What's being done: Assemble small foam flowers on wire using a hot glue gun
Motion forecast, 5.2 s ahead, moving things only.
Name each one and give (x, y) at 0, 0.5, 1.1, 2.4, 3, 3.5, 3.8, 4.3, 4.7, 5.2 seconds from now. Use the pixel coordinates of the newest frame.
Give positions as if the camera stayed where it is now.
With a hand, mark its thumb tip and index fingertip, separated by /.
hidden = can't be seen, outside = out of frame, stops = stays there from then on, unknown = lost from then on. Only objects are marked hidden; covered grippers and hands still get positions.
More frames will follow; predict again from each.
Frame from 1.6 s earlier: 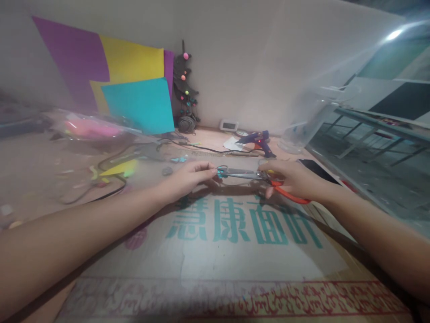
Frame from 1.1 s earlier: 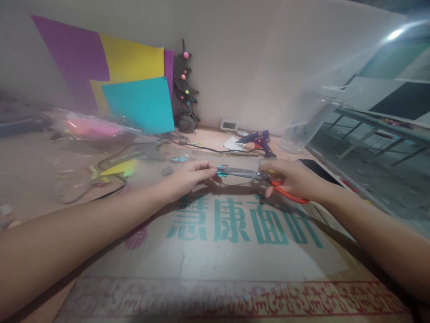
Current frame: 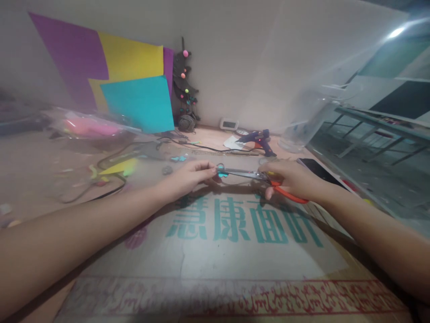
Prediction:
scissors with red and yellow handles: (265, 177) (271, 171) (249, 187) stops
left hand: (222, 172)/(218, 178) (221, 169)/(217, 177) (218, 168)/(215, 175) (218, 172)/(214, 181) (221, 175)/(218, 182) (221, 180)/(219, 186) (221, 181)/(219, 186) (221, 180)/(218, 186) (221, 182)/(220, 185) (224, 182)/(218, 186)
right hand: (264, 193)/(259, 178) (264, 181)/(259, 166) (252, 194)/(250, 178) (231, 178)/(226, 176) (227, 177)/(224, 179) (228, 179)/(229, 183) (228, 179)/(229, 185) (226, 178)/(227, 183) (226, 178)/(229, 185) (226, 178)/(226, 182)

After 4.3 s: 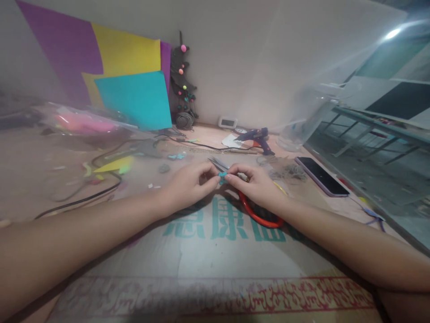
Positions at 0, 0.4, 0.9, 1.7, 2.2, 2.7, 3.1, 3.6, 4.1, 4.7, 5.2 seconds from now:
small turquoise foam flower: (222, 178) (222, 177) (222, 176) (223, 173) (223, 174) (222, 173) (223, 174) (223, 173) (210, 155) (211, 156) (213, 160)
left hand: (219, 179)/(216, 185) (220, 180)/(218, 183) (222, 181)/(216, 185) (220, 176)/(217, 181) (221, 175)/(216, 182) (220, 174)/(215, 181) (219, 174)/(216, 181) (220, 174)/(217, 178) (208, 156)/(205, 164) stops
right hand: (225, 176)/(226, 182) (225, 176)/(227, 184) (225, 177)/(225, 180) (225, 175)/(225, 179) (229, 170)/(227, 174) (233, 169)/(228, 172) (232, 165)/(231, 175) (227, 173)/(228, 179) (241, 155)/(239, 158) (269, 145)/(272, 142) (253, 146)/(257, 144)

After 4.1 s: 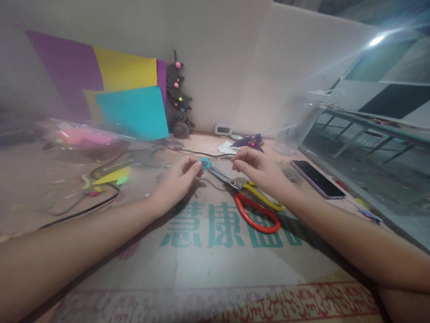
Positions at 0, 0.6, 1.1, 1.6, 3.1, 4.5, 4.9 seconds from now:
small turquoise foam flower: (206, 163) (207, 164) (208, 167) (210, 171) stops
dark blue hot glue gun: (251, 143) (251, 143) (250, 142) (259, 139) (249, 177) stops
left hand: (203, 164)/(201, 172) (204, 165)/(202, 172) (205, 166)/(203, 174) (208, 170)/(204, 177) (211, 174)/(208, 176) stops
right hand: (234, 162)/(233, 165) (263, 150)/(267, 147) (249, 151)/(252, 149) (250, 150)/(249, 155) (239, 183)/(248, 184) stops

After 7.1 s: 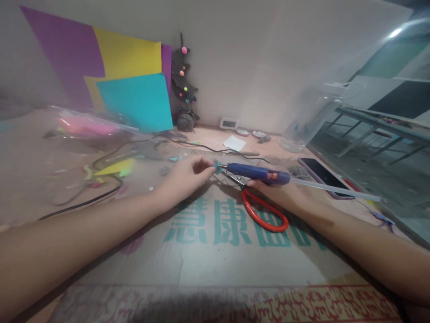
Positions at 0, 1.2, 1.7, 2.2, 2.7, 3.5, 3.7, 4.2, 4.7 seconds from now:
small turquoise foam flower: (218, 167) (217, 166) (217, 166) (219, 167) (217, 164) (206, 153) (213, 158) (218, 170) (222, 181)
dark blue hot glue gun: (261, 174) (261, 172) (267, 150) (257, 132) (254, 137) stops
thin gray wire stem: (226, 184) (226, 184) (226, 184) (226, 184) (226, 184) (218, 180) (215, 179) (227, 175) (229, 179)
left hand: (216, 169)/(213, 172) (216, 167)/(212, 170) (218, 167)/(213, 171) (218, 167)/(214, 173) (215, 165)/(212, 168) (203, 152)/(202, 157) (211, 158)/(208, 162) (216, 169)/(215, 172) (217, 179)/(218, 183)
right hand: (245, 180)/(254, 183) (246, 177)/(254, 178) (257, 155)/(253, 162) (254, 138)/(258, 140) (259, 145)/(264, 147) (205, 188)/(201, 190) (217, 182)/(213, 189) (237, 169)/(233, 171) (233, 174)/(231, 177)

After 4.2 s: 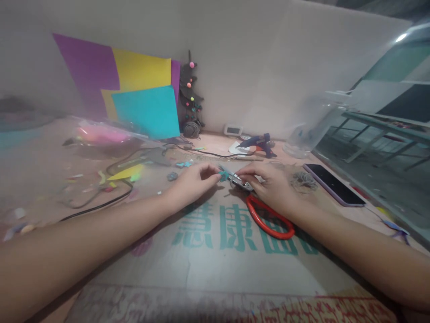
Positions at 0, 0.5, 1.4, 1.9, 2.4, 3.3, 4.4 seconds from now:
small turquoise foam flower: (224, 176) (227, 187) (221, 194) hidden hidden (225, 193) hidden
thin gray wire stem: (232, 181) (234, 185) (234, 185) (234, 187) (232, 185) (232, 188) (231, 190)
left hand: (222, 175)/(220, 178) (222, 185)/(223, 189) (216, 179)/(222, 175) (231, 189)/(231, 196) (231, 192)/(225, 196) (229, 182)/(227, 196) (230, 192)/(223, 195)
right hand: (242, 175)/(238, 177) (238, 180)/(236, 183) (239, 180)/(237, 183) (238, 183)/(235, 186) (235, 187)/(233, 185) (238, 185)/(235, 188) (237, 188)/(231, 189)

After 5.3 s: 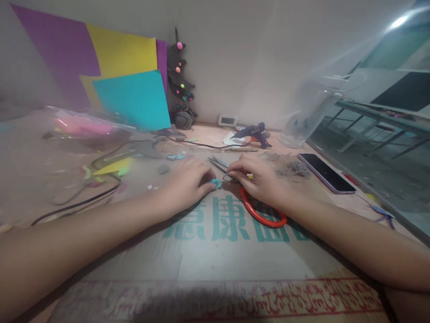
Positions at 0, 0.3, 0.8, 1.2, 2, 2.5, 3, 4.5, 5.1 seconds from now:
small turquoise foam flower: (216, 183) (222, 179) (223, 182) (224, 181) (224, 180) (225, 180) (222, 183) (221, 179) (222, 178)
left hand: (217, 184)/(213, 183) (219, 180)/(221, 182) (221, 179)/(219, 184) (221, 179)/(219, 183) (220, 180)/(218, 184) (221, 182)/(223, 183) (220, 180)/(220, 184) (220, 175)/(221, 171) (218, 177)/(218, 176)
right hand: (231, 171)/(230, 175) (232, 173)/(230, 176) (230, 174)/(228, 178) (230, 175)/(228, 178) (225, 184)/(225, 177) (225, 185)/(227, 182) (227, 183)/(224, 176) (224, 178)/(223, 180) (224, 178)/(223, 180)

